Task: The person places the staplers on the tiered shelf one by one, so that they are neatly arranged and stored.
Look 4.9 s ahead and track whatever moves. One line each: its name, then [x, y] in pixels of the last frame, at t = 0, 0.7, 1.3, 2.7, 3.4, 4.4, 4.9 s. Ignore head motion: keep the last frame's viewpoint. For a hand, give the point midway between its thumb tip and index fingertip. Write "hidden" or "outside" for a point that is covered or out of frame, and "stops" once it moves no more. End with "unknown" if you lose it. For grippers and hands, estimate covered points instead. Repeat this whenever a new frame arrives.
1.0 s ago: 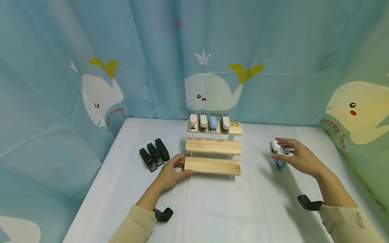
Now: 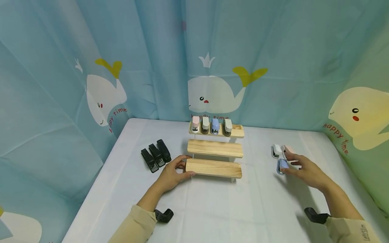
blue mini stapler: [282, 166] [283, 166] [283, 166] [282, 167] [277, 165] [268, 159] [262, 156]
right hand: [290, 164] [288, 165] [287, 165] [286, 167] [280, 163] [271, 158] [266, 155]

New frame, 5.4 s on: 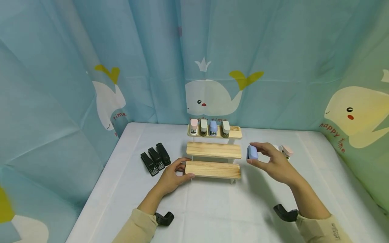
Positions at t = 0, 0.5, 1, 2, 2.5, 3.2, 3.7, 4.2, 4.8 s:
blue mini stapler: [252, 153] [242, 152] [231, 151] [211, 150] [204, 149] [197, 148] [195, 147] stops
right hand: [257, 153] [246, 151] [236, 152] [215, 150] [208, 149] [201, 148] [199, 146] stops

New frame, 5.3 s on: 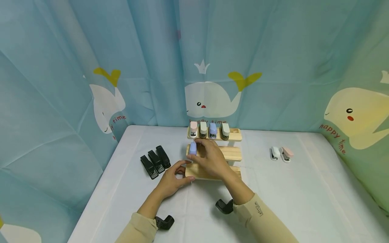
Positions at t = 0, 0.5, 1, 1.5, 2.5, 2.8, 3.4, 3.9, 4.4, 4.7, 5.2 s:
right hand: [199, 148] [201, 149] [207, 151] [216, 153] [242, 148] [249, 148] [262, 146] [271, 147] [279, 148] [281, 149] [282, 150]

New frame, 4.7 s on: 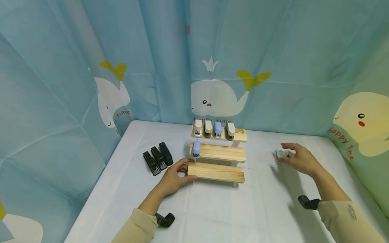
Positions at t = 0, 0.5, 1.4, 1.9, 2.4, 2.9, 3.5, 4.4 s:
right hand: [286, 152] [287, 153] [286, 155] [285, 155] [286, 154] [287, 154] [285, 154] [277, 154]

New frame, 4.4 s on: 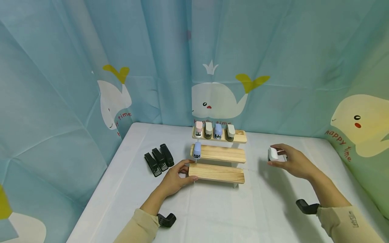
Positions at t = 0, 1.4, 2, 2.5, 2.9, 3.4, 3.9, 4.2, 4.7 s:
white mini stapler: [273, 155] [257, 157] [248, 158] [238, 158] [231, 156] [223, 155] [216, 153] [214, 152] [210, 151]
right hand: [276, 155] [262, 157] [252, 158] [243, 158] [236, 157] [228, 155] [220, 153] [218, 152] [215, 151]

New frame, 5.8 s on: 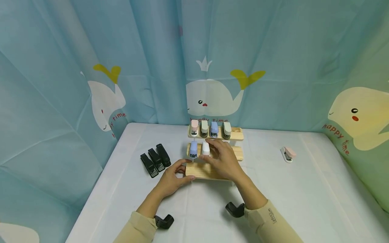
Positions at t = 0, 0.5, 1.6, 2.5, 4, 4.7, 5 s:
right hand: [210, 148] [211, 148] [215, 151] [227, 153] [259, 153] [270, 153] [276, 152]

